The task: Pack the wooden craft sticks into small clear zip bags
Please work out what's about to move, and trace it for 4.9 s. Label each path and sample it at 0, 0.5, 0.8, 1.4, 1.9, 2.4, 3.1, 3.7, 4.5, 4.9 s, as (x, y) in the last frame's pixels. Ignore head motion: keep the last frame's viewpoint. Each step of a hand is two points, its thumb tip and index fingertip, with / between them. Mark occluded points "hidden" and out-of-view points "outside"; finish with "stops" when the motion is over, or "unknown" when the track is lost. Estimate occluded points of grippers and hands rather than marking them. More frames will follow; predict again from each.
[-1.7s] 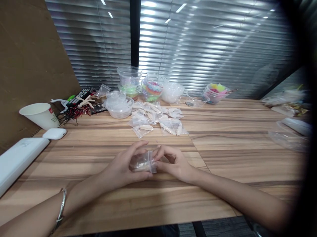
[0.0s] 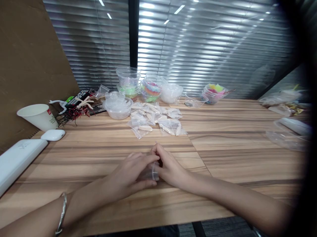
small clear zip bag filled with sticks: (150, 172) (148, 171) (149, 171) (147, 167) (146, 160) (145, 157) (140, 147) stops
left hand: (155, 184)/(160, 159) (151, 160)/(148, 148) (150, 162)/(149, 153) (148, 160)/(146, 152) (145, 153)/(143, 146) (144, 151)/(141, 145) (138, 144)/(134, 139) stops
right hand: (155, 166)/(154, 160) (148, 162)/(148, 149) (149, 160)/(150, 148) (150, 156)/(153, 152) (156, 145)/(154, 149) (163, 136)/(155, 140) (157, 148)/(157, 153) (157, 155)/(158, 159) outside outside

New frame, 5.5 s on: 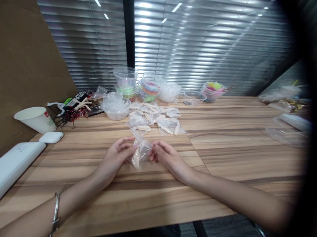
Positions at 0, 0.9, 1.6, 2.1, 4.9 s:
small clear zip bag filled with sticks: (141, 151) (150, 169) (149, 176) (146, 172) (152, 125)
left hand: (138, 147)/(136, 140) (144, 156)/(142, 163) (146, 162)/(144, 168) (144, 158)/(143, 166) (132, 145)/(132, 142)
right hand: (154, 148)/(152, 150) (152, 153)/(155, 156) (148, 163)/(149, 165) (149, 159)/(151, 162) unknown

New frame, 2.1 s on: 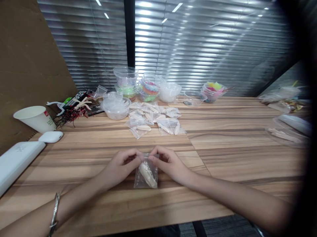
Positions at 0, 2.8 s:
small clear zip bag filled with sticks: (147, 172) (153, 125)
left hand: (144, 157)/(143, 165) (132, 145)/(132, 142)

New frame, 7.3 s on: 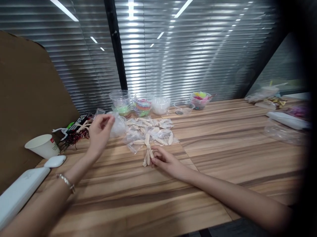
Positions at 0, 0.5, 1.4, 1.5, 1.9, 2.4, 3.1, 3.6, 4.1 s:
small clear zip bag: hidden (131, 165) (135, 161) (136, 161) (137, 164) (138, 178) stops
bunch of wooden craft sticks: (149, 155) (155, 154) (154, 159) (154, 159) (152, 161) (151, 170) (155, 169) (153, 175) (148, 174)
right hand: (153, 161)/(149, 151) (157, 155)/(149, 158) (159, 151)/(155, 153) (159, 150)/(154, 153) (157, 155)/(153, 155) (154, 165)/(150, 165) (154, 167)/(156, 166) (152, 170)/(154, 169) (155, 171)/(148, 168)

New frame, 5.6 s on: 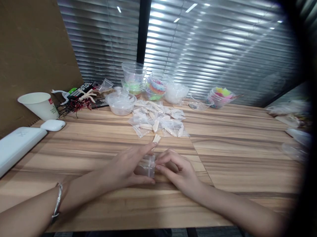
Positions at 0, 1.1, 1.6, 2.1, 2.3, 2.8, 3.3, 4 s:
small clear zip bag: (147, 166) (148, 169) (151, 175) (148, 169) (148, 167) (149, 161) (152, 155) (152, 155)
bunch of wooden craft sticks: (146, 165) (147, 170) (147, 169) (146, 168) (146, 167) (148, 161) (151, 152) (152, 152)
left hand: (152, 182)/(156, 144) (154, 186)/(159, 147) (155, 192)/(165, 156) (154, 182)/(156, 145) (153, 182)/(156, 146) (151, 172)/(151, 142) (147, 155)/(144, 141) (144, 153)/(144, 144)
right hand: (159, 168)/(159, 167) (158, 171)/(154, 170) (157, 165)/(163, 166) (160, 170)/(152, 164) (159, 169)/(152, 162) (162, 161)/(160, 160) (167, 155)/(166, 152) (169, 156)/(168, 154)

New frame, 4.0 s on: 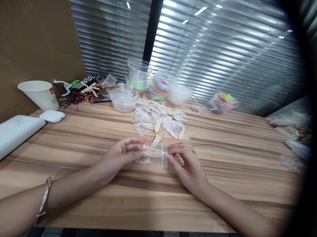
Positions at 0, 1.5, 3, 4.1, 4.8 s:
small clear zip bag: (153, 155) (155, 152) (154, 163) (150, 160) (148, 156)
bunch of wooden craft sticks: (152, 152) (152, 155) (151, 156) (145, 158) (145, 156)
left hand: (145, 152)/(144, 143) (150, 161)/(154, 163) (149, 158)/(151, 159) (149, 158)/(151, 154) (148, 157)/(143, 154)
right hand: (169, 157)/(169, 156) (166, 159)/(161, 156) (168, 169)/(169, 171) (156, 173)/(153, 170) (161, 166)/(158, 161)

